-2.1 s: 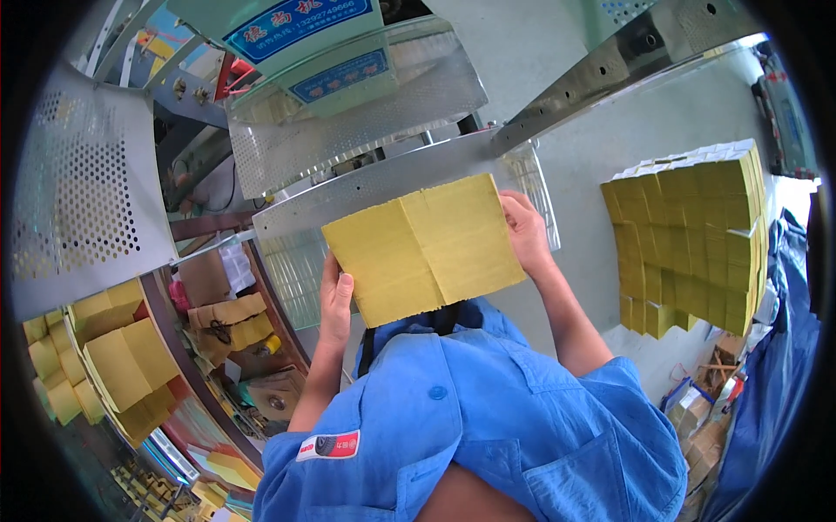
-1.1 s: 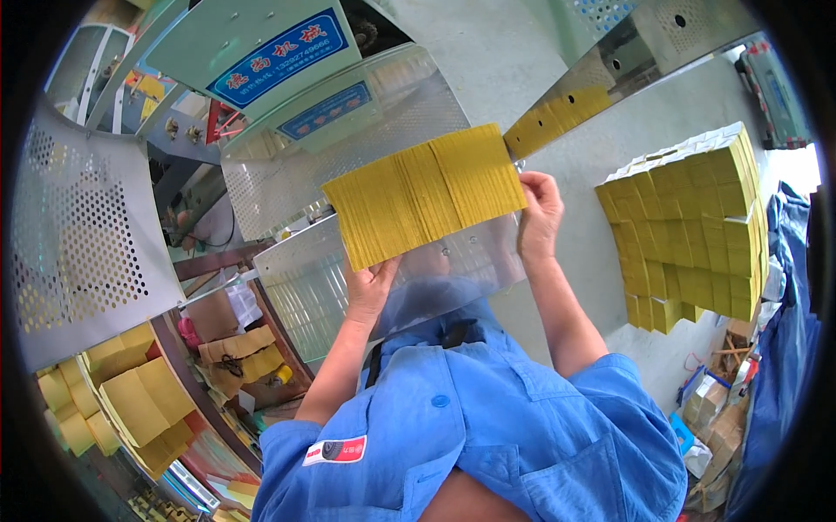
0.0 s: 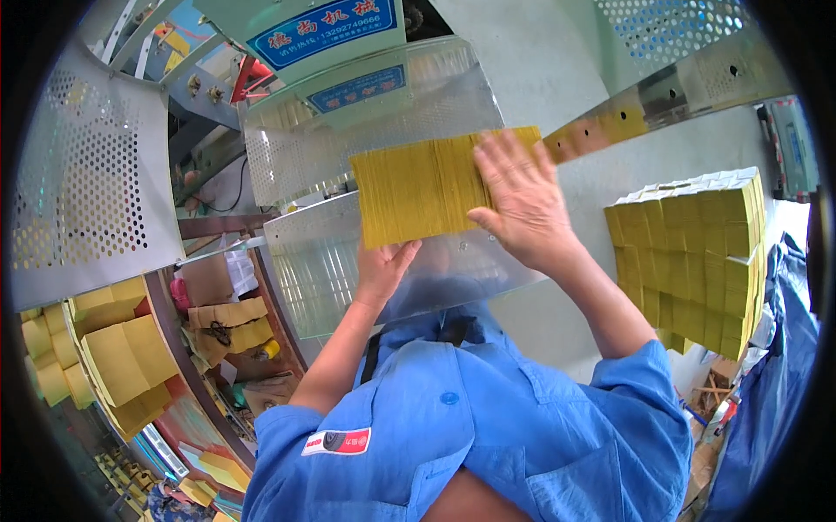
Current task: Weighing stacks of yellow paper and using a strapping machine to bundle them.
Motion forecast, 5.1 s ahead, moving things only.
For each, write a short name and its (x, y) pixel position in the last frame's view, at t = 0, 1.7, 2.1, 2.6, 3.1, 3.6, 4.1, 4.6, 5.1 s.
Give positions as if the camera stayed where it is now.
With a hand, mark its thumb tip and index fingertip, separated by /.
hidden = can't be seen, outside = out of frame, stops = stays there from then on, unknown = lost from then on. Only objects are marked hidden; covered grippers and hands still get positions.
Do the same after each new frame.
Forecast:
stack of yellow paper: (444, 187) (449, 190) (448, 182) (438, 228) (446, 212) (448, 203) (438, 214) (429, 204) (414, 158)
left hand: (418, 239)/(401, 215) (412, 241)/(400, 227) (410, 237)/(397, 219) (384, 230)/(378, 228) (395, 214)/(388, 208) (349, 207)/(374, 210) (349, 229)/(373, 213) (340, 216)/(366, 195) (341, 167)/(354, 149)
right hand: (471, 212)/(484, 146) (542, 199)/(545, 149) (509, 220)/(523, 180) (488, 211)/(496, 209) (501, 189)/(505, 197) (530, 169)/(515, 177) (513, 192)/(501, 190) (507, 182)/(489, 156) (488, 140)/(477, 125)

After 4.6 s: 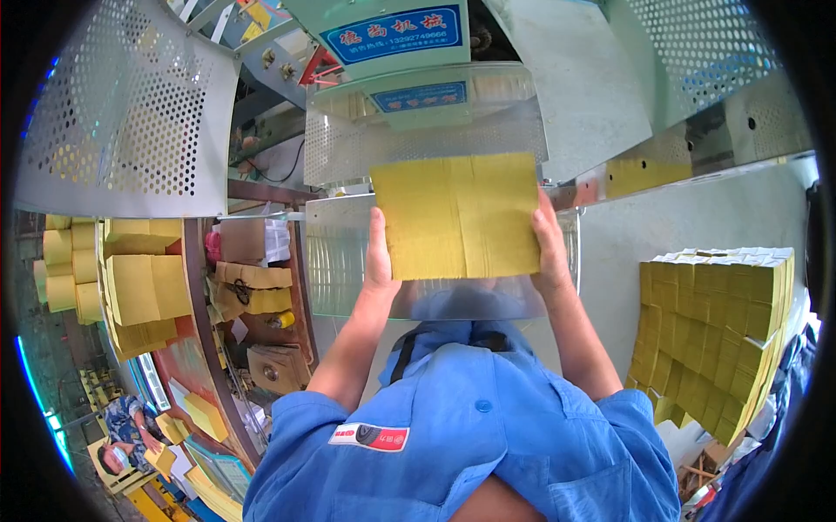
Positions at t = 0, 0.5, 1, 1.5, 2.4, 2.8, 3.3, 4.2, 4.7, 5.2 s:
stack of yellow paper: (458, 217) (457, 171) (450, 169) (456, 170) (462, 168) (438, 230) (442, 260) (569, 395) (631, 452) (649, 443)
left hand: (373, 209)/(404, 196) (385, 165)/(401, 151) (388, 178)/(390, 154) (402, 180)/(406, 161) (411, 169)/(419, 162) (378, 236)/(389, 225) (356, 238)/(379, 238) (583, 370)/(583, 364) (664, 435)/(654, 436) (680, 423)/(667, 427)
right hand: (536, 211)/(526, 183) (528, 167)/(522, 151) (518, 164)/(511, 146) (528, 160)/(515, 144) (522, 166)/(512, 157) (513, 222)/(499, 204) (545, 247)/(534, 243) (593, 424)/(595, 409) (625, 477)/(628, 466) (646, 465)/(647, 456)

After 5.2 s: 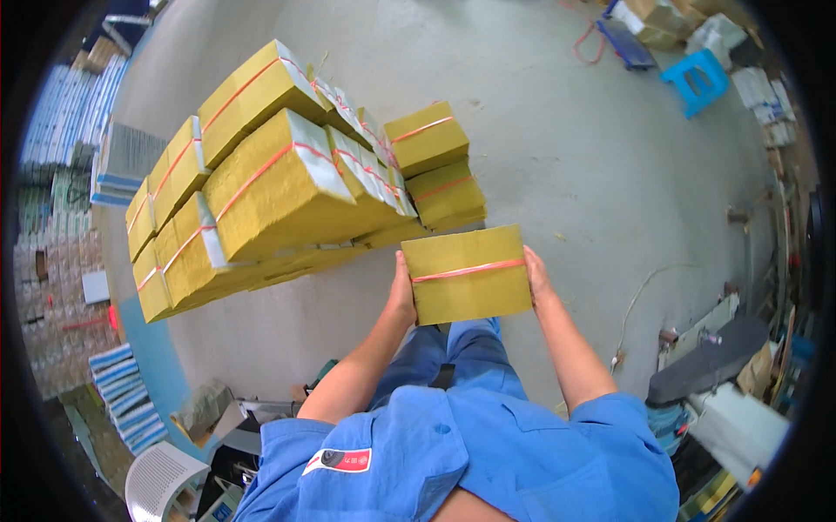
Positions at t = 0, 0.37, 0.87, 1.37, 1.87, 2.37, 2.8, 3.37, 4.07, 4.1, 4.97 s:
stack of yellow paper: (466, 274) (458, 216) (443, 200) (448, 198) hidden hidden hidden hidden hidden hidden hidden
left hand: (400, 252)/(430, 252) (401, 203)/(423, 205) (407, 216)/(405, 223) (427, 379)/(420, 371) (418, 482)/(426, 475) outside outside outside stops
right hand: (522, 244)/(507, 243) (496, 183)/(485, 187) (480, 167)/(477, 171) (492, 255)/(492, 259) (388, 426)/(393, 423) (374, 511)/(380, 509) outside outside outside outside outside

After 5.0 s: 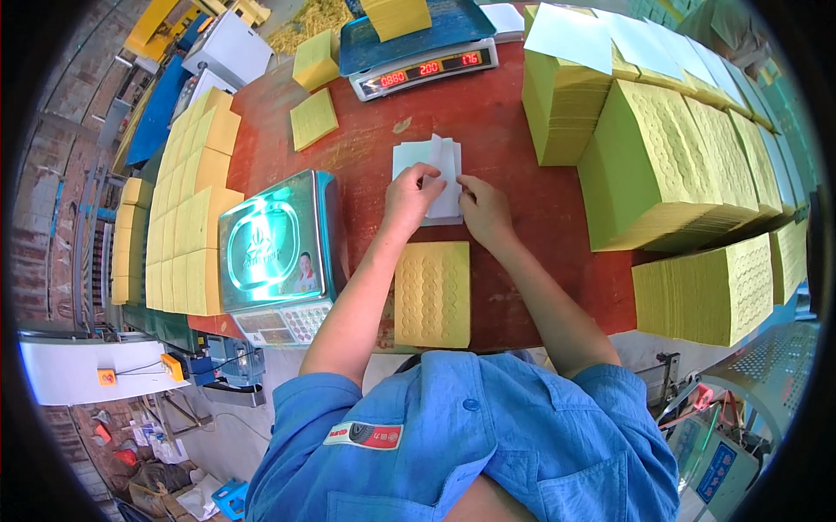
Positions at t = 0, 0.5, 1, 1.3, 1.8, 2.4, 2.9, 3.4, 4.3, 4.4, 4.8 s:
white paper sheet: (441, 172) (439, 173) (439, 172) (440, 171) (437, 172) (438, 170) (437, 172) (436, 171) (425, 164) (430, 165) (424, 178)
left hand: (441, 188)/(434, 162) (453, 195)/(428, 149) (451, 196)/(426, 148) (447, 193)/(426, 145) (452, 196)/(432, 146) (444, 194)/(425, 144) (458, 199)/(435, 150) (452, 200)/(434, 150) (425, 183)/(425, 155) (430, 180)/(431, 164) (427, 168)/(429, 176)
right hand: (465, 195)/(460, 180) (468, 195)/(459, 182) (465, 194)/(459, 182) (464, 195)/(456, 183) (466, 195)/(455, 184) (463, 186)/(454, 175) (469, 193)/(461, 178) (468, 195)/(458, 181) (437, 181)/(448, 183) (437, 180)/(450, 182) (447, 176)/(459, 180)

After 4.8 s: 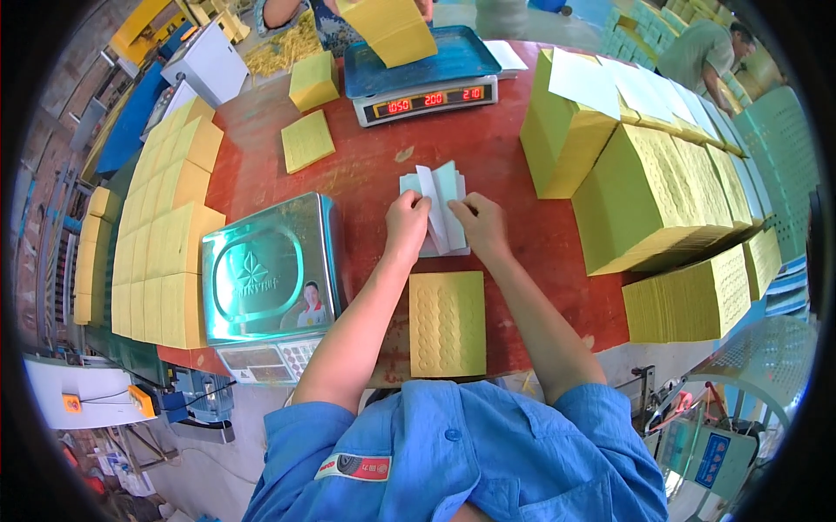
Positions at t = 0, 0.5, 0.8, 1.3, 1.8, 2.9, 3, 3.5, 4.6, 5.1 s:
stack of yellow paper: (688, 299) (688, 299) (688, 299) (688, 299) (688, 299) (688, 299) (688, 299) (711, 300) (658, 304) (644, 409)
white paper sheet: (431, 209) (435, 210) (427, 205) (558, 270) (747, 245) (704, 263) (705, 266) (718, 284) (701, 313) (690, 375)
white paper sheet: (449, 202) (446, 200) (457, 199) (553, 314) (559, 359) (564, 372) (562, 373) (567, 373) (609, 357) (605, 482)
left hand: (429, 199)/(428, 207) (423, 200)/(422, 198) (422, 202)/(411, 181) (547, 264)/(530, 266) (764, 208)/(760, 192) (719, 231)/(727, 222) (721, 232)/(730, 222) (735, 255)/(746, 246) (701, 329)/(719, 286) (692, 390)/(695, 374)
right hand: (450, 207)/(460, 211) (441, 200)/(448, 198) (460, 201)/(474, 212) (570, 311)/(577, 309) (576, 357)/(577, 353) (578, 374)/(580, 366) (577, 375)/(578, 367) (584, 376)/(583, 367) (618, 361)/(622, 347) (611, 481)/(612, 479)

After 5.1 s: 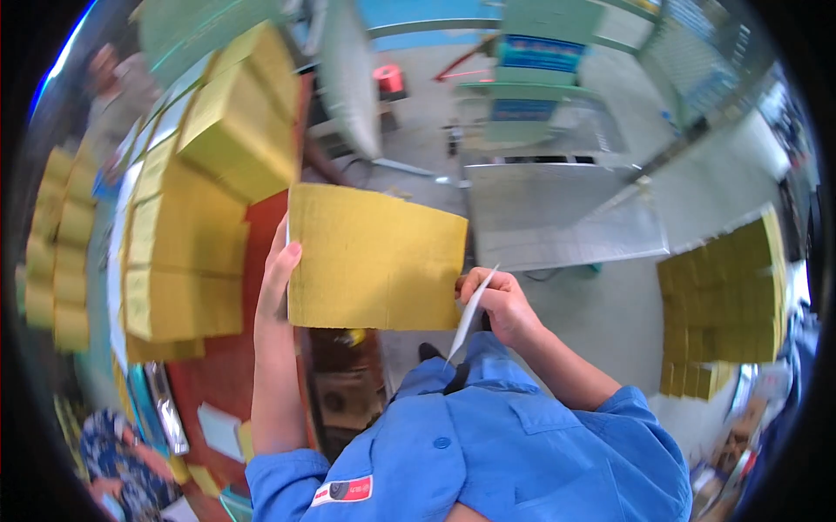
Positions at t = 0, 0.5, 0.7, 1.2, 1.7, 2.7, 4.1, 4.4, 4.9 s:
stack of yellow paper: (375, 258) (558, 224) (565, 227) (562, 236) (566, 234) (572, 229) (573, 233) (570, 228) (583, 170)
white paper sheet: (287, 241) (413, 224) (453, 220) (523, 213) (523, 218) (524, 216) hidden hidden hidden
white paper sheet: (472, 312) (632, 242) (635, 230) (622, 229) (631, 231) (635, 213) (629, 202) hidden hidden
left hand: (297, 242)/(309, 207) (524, 213)/(523, 202) (542, 218)/(536, 210) (538, 222)/(528, 215) (541, 224)/(527, 214) (539, 218)/(530, 214) (528, 211)/(538, 207) (534, 210)/(543, 204) (558, 145)/(557, 151)
right hand: (475, 300)/(470, 300) (630, 232)/(628, 230) (632, 227)/(625, 221) (615, 222)/(610, 214) (626, 214)/(615, 214) (645, 228)/(626, 205) (639, 214)/(624, 214) (632, 209)/(618, 204) (636, 158)/(622, 155)

